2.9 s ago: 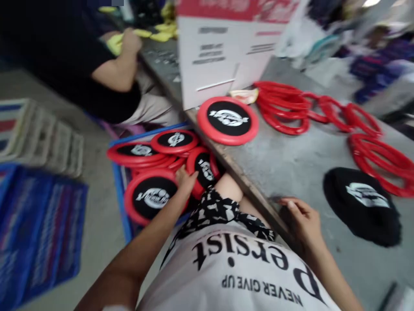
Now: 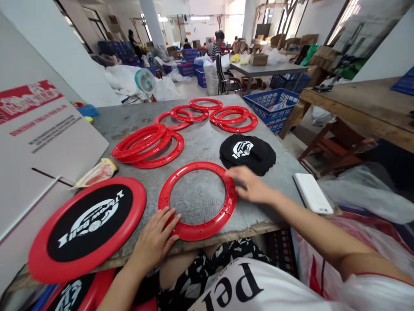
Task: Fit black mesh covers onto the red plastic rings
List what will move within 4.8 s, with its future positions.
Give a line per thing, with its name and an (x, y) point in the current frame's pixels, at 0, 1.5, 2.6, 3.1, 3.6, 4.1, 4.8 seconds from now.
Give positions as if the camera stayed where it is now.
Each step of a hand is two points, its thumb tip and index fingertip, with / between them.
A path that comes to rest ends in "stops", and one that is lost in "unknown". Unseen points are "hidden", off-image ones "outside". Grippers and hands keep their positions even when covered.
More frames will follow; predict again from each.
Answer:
red plastic ring: (197, 200) (203, 205) stops
black mesh cover with white logo: (247, 153) (251, 123) (259, 112) (223, 176) (191, 196) (211, 249) (207, 262)
left hand: (176, 232)/(179, 216) (200, 222)/(213, 210) (257, 150)/(255, 146) (215, 161)/(221, 162) (182, 175)/(179, 174) (199, 254)/(209, 210) (193, 307)/(211, 245)
right hand: (236, 185)/(226, 174) (256, 104)/(258, 108) (275, 82)/(276, 90) (255, 193)/(245, 190) unknown

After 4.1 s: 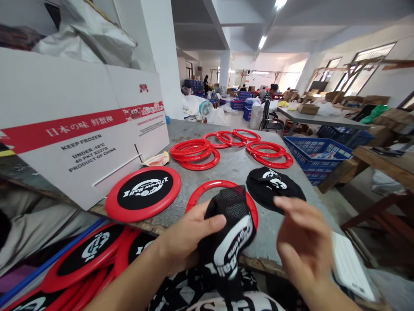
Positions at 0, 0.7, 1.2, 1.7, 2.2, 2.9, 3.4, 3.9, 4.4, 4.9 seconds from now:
black mesh cover with white logo: (226, 238) (217, 252) (220, 257) (215, 268) (230, 277) (241, 280) (227, 269) (221, 247) (223, 249) (229, 210)
left hand: (228, 218)/(237, 204) (217, 247)/(231, 228) (211, 263)/(213, 243) (220, 251)/(221, 244) (230, 276)/(237, 279) (244, 278)/(249, 281) (226, 250)/(224, 258) (217, 238)/(218, 246) (211, 226)/(208, 232) (213, 188)/(215, 186)
right hand: (279, 236)/(282, 201) (238, 231)/(234, 231) (231, 234)/(227, 234) (221, 248)/(224, 253) (256, 211)/(223, 199) (264, 205)/(230, 190) (238, 277)/(219, 252) (226, 240)/(227, 244) (238, 230)/(244, 229) (226, 188)/(225, 189)

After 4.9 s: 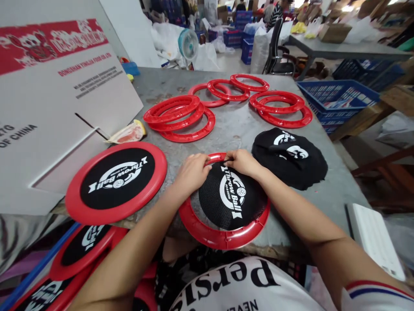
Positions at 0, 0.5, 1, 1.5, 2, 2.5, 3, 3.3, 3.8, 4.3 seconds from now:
left hand: (209, 168)/(211, 164) (220, 161)/(220, 163) (218, 157)/(216, 160) (219, 155)/(216, 160) (218, 156)/(215, 160) (219, 157)/(217, 161) (216, 165)/(214, 166) (217, 162)/(216, 163) (211, 201)/(213, 201) (225, 220)/(227, 211)
right hand: (226, 165)/(225, 165) (227, 164)/(227, 163) (225, 157)/(226, 158) (224, 155)/(226, 159) (226, 155)/(227, 159) (228, 157)/(227, 159) (227, 155)/(226, 157) (229, 157)/(228, 158) (236, 196)/(232, 193) (235, 209)/(234, 212)

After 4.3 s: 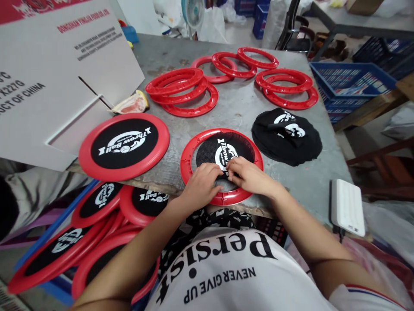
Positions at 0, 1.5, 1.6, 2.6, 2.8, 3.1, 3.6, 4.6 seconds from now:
red plastic ring: (222, 166) (222, 166) (222, 166) (222, 166) (222, 166) (218, 168) (218, 174) (217, 169)
black mesh cover with white logo: (224, 156) (220, 165) (220, 165) (220, 166) (220, 164) (221, 163) (220, 167) (218, 165)
left hand: (220, 184)/(223, 177) (215, 200)/(214, 203) (215, 200)/(214, 203) (216, 200)/(213, 203) (213, 200)/(215, 201) (194, 157)/(196, 151) (187, 177)/(186, 172) (190, 157)/(191, 150)
right hand: (229, 176)/(229, 178) (226, 197)/(224, 201) (226, 197)/(224, 201) (225, 199)/(224, 202) (227, 201)/(225, 202) (246, 180)/(242, 173) (244, 161)/(241, 155) (241, 180)/(242, 179)

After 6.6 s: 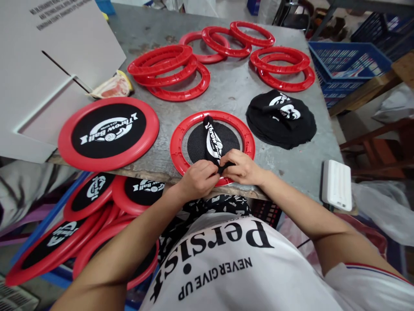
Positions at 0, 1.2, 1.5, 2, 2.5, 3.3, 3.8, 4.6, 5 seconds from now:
red plastic ring: (212, 149) (211, 150) (214, 158) (221, 165) (225, 166) (228, 164) stops
black mesh cover with white logo: (213, 143) (213, 146) (215, 153) (220, 158) (224, 160) stops
left hand: (218, 176)/(216, 180) (185, 133)/(190, 131) (187, 156)/(183, 152) (212, 185)/(203, 181) (221, 181)/(221, 172) (222, 130)/(220, 132) (219, 126)/(219, 130) stops
right hand: (223, 173)/(225, 176) (233, 145)/(236, 142) (235, 138)/(232, 140) (230, 136)/(229, 137) (232, 139)/(226, 127) (227, 127)/(230, 130) (228, 127)/(228, 130) (228, 125)/(228, 129) (234, 125)/(231, 124)

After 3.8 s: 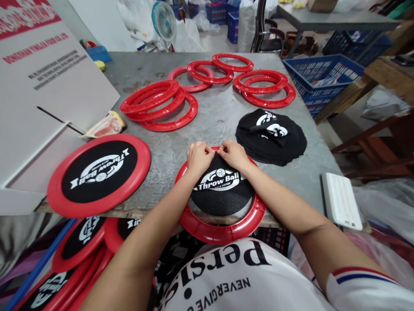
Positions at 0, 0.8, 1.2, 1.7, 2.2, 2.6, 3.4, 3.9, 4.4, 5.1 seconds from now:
left hand: (211, 151)/(211, 155) (210, 150)/(210, 154) (210, 150)/(211, 154) (204, 157)/(207, 159) (222, 208)/(222, 208) (225, 219)/(227, 221) (226, 234)/(225, 238) (227, 234)/(226, 239) stops
right hand: (219, 150)/(220, 153) (219, 149)/(220, 152) (225, 148)/(222, 147) (233, 207)/(235, 209) (232, 203)/(234, 207) (236, 215)/(232, 217) (237, 226)/(239, 232) (237, 226)/(236, 231) (236, 226)/(236, 231) (241, 228)/(237, 233)

